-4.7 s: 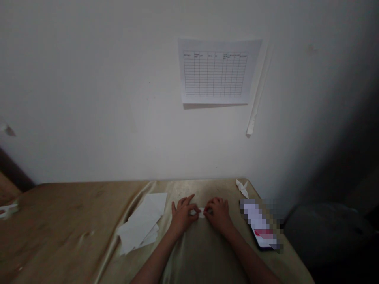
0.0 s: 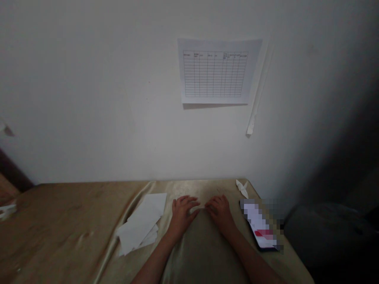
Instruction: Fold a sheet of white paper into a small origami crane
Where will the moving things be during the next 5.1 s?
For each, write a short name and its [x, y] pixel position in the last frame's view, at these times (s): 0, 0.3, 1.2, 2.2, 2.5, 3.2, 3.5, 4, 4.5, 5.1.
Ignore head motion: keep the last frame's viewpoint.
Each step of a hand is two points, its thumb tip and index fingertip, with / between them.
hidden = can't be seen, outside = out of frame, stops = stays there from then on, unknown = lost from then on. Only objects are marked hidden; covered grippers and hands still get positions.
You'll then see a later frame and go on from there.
right hand: [208, 207]/[205, 208] [209, 211]/[205, 213] [208, 214]/[205, 216] [207, 211]/[207, 213] [207, 211]/[207, 214] [206, 212]/[207, 209] stops

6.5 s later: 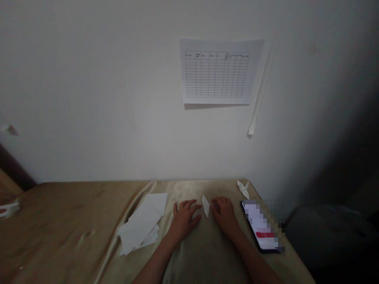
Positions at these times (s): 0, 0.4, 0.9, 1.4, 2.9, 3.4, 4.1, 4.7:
left hand: [199, 217]/[202, 207] [204, 221]/[204, 207] [195, 217]/[203, 210] [200, 215]/[202, 211] [201, 210]/[201, 211] [201, 209]/[201, 211] [200, 211]/[201, 210] [195, 214]/[200, 210]
right hand: [214, 207]/[211, 203] [214, 210]/[206, 205] [209, 213]/[204, 209] [207, 213]/[203, 213] [207, 209]/[206, 212] [207, 209]/[207, 211] [207, 210]/[205, 209] [212, 211]/[205, 209]

